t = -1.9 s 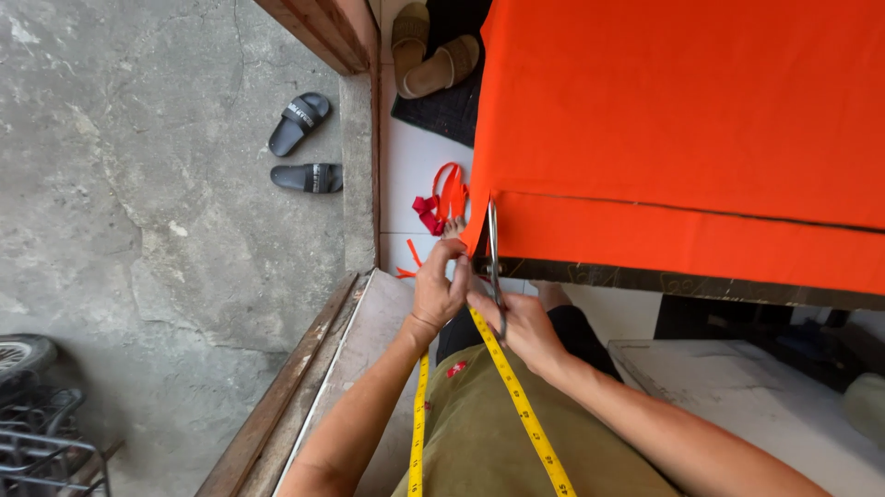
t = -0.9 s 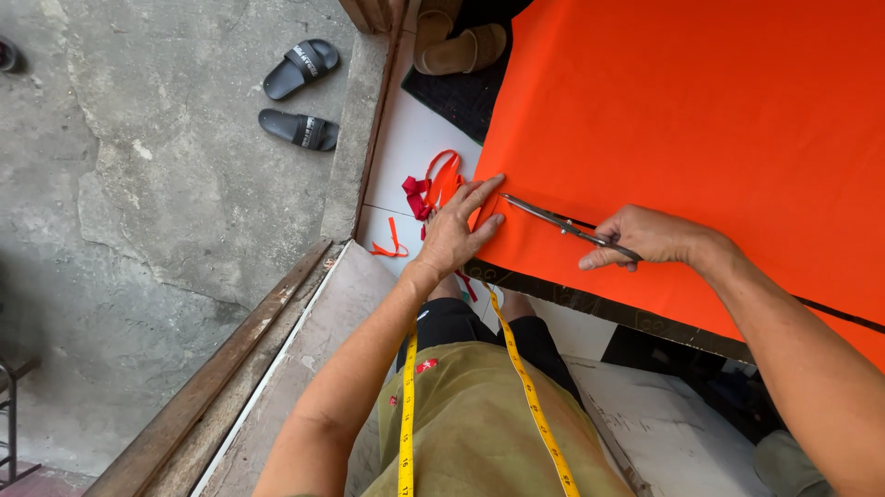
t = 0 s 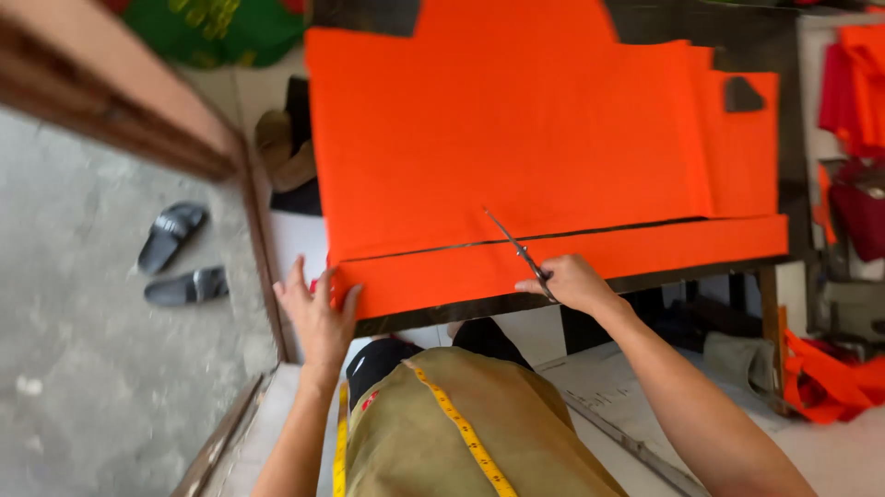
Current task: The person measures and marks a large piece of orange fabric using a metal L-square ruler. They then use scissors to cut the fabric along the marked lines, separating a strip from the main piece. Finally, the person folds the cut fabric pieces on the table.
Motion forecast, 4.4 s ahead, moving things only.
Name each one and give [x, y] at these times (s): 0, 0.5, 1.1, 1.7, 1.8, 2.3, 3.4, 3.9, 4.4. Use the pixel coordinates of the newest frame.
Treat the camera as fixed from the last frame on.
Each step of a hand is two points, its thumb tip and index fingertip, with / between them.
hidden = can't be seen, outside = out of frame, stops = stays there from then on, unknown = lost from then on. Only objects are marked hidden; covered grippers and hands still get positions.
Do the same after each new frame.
metal scissors: [523, 253] [612, 155] [607, 163] stops
orange fabric strip: [567, 258] [579, 256] [687, 251] [657, 252] [659, 249] [676, 246] [675, 249] [636, 255] [700, 267]
left hand: [357, 287]/[334, 271] [328, 293]/[325, 290] [557, 245]/[549, 219] [560, 258]/[554, 241] [540, 261]/[523, 246] [596, 258]/[567, 246] [717, 261]/[701, 251] [538, 307]/[525, 299] [653, 257]/[640, 250]
right hand: [523, 291]/[545, 294] [596, 189]/[615, 189] [709, 246]/[704, 233] [671, 241]/[661, 247] [685, 243]/[675, 251] [750, 245]/[744, 244] [732, 240]/[709, 250] [683, 255]/[680, 255] [741, 273]/[744, 285]

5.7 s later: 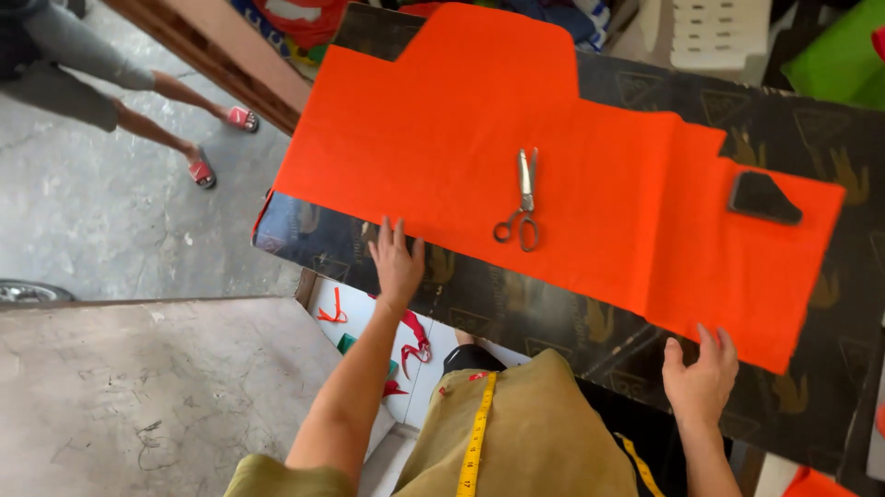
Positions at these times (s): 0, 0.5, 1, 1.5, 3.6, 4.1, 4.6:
metal scissors: [527, 203] [527, 203] [527, 203] [478, 219] hidden hidden hidden
dark angular fabric weight: [762, 199] [762, 199] [762, 199] [713, 211] [612, 163] stops
left hand: [421, 239]/[404, 218] [352, 234]/[329, 213] [394, 240]/[375, 215] [491, 243]/[468, 232] unknown
right hand: [673, 343]/[700, 328] [634, 327]/[664, 317] [653, 304]/[689, 290] [690, 228]/[735, 198] [709, 461]/[725, 449] [788, 481]/[788, 465] outside

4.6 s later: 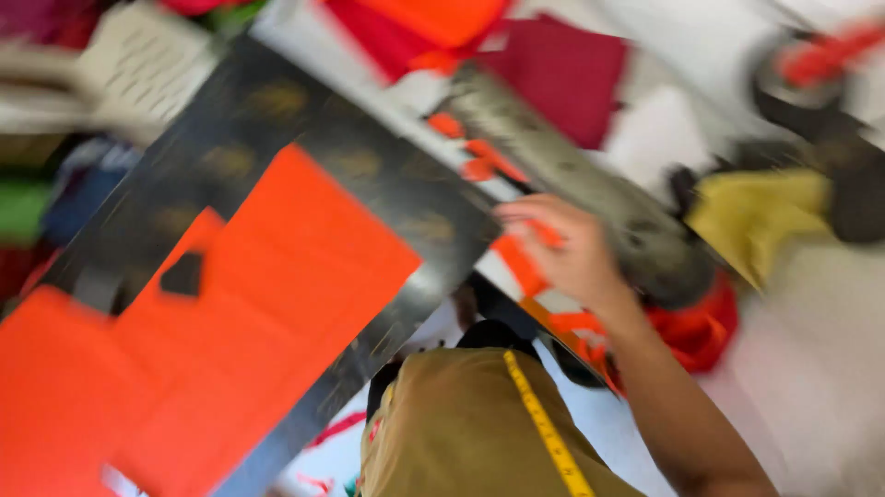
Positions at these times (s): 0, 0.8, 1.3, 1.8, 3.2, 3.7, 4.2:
metal scissors: hidden outside hidden hidden [46, 487] [18, 417] [18, 417]
large orange fabric: [173, 359] [173, 359] [173, 359] [173, 359] [173, 359] [173, 359] outside
dark angular fabric weight: [182, 275] [182, 275] [182, 275] [182, 275] [149, 274] [160, 196] [160, 196]
right hand: [511, 232]/[498, 214] [435, 324]/[428, 312] [490, 128]/[474, 109] [524, 111]/[507, 96] [156, 296]/[135, 252] [201, 227]/[175, 203] [395, 262]/[380, 261]

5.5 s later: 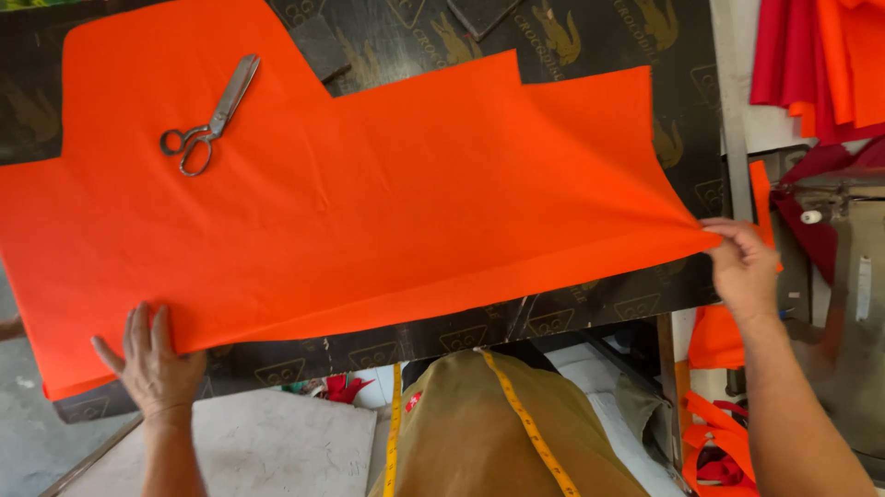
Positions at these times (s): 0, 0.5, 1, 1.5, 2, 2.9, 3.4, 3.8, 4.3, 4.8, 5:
large orange fabric: [297, 214] [287, 254] [277, 217] [270, 235] [278, 231] [342, 241] [343, 241] [301, 252] [273, 238] [276, 225] [276, 225]
left hand: [188, 334]/[163, 310] [99, 405]/[118, 373] [84, 266]/[81, 280] [116, 320]/[108, 317] [336, 256]/[321, 236] [89, 378]/[62, 371] outside unknown
right hand: [716, 242]/[704, 232] [671, 274]/[659, 271] [628, 183]/[642, 164] [631, 221]/[645, 197] [639, 233]/[653, 206] [643, 236]/[645, 253] [647, 230]/[663, 205] [637, 224]/[652, 207] [634, 223]/[649, 208] [641, 212]/[653, 199] [636, 205]/[651, 193]

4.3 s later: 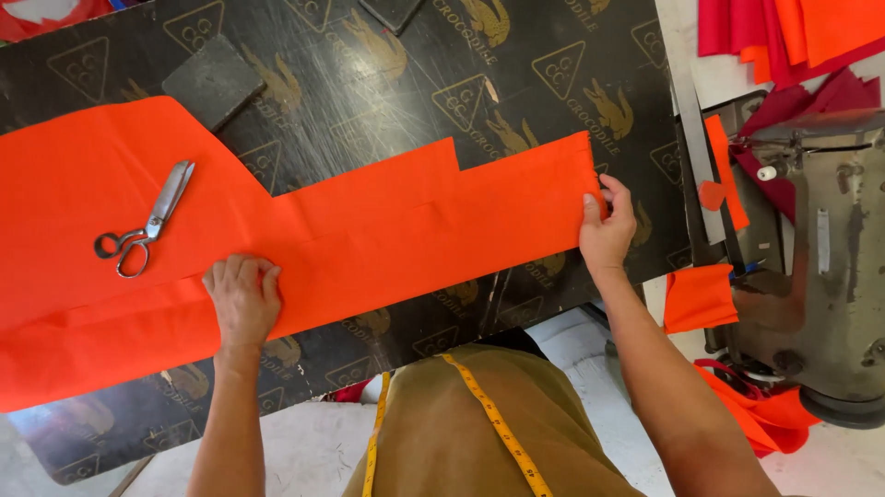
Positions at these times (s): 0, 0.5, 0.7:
large orange fabric: [228, 262] [251, 252] [252, 252]
left hand: [281, 267]/[267, 271] [270, 247]/[254, 255] [279, 242]/[263, 237]

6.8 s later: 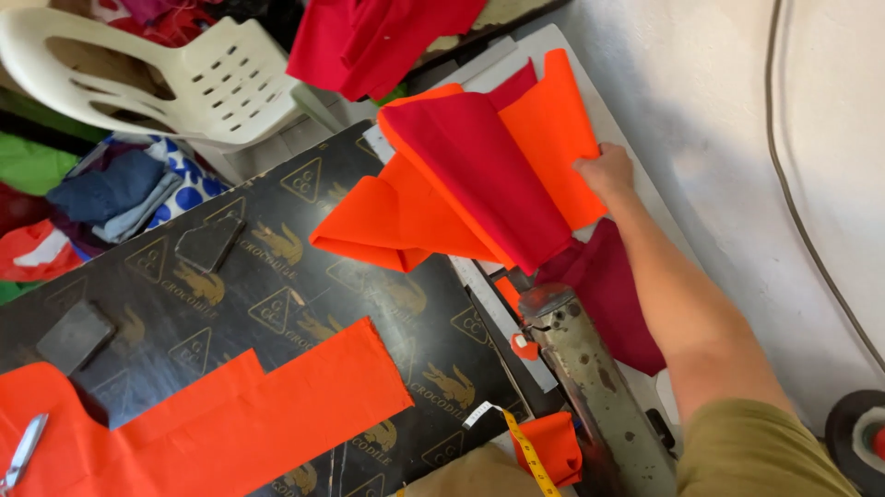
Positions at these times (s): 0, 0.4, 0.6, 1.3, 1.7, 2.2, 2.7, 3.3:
orange fabric panel: [560, 138] [548, 93] [457, 207] outside outside outside outside [346, 439]
right hand: [572, 165]/[586, 159] [582, 114]/[579, 94] [517, 210]/[500, 145] outside outside outside outside [388, 474]/[390, 472]

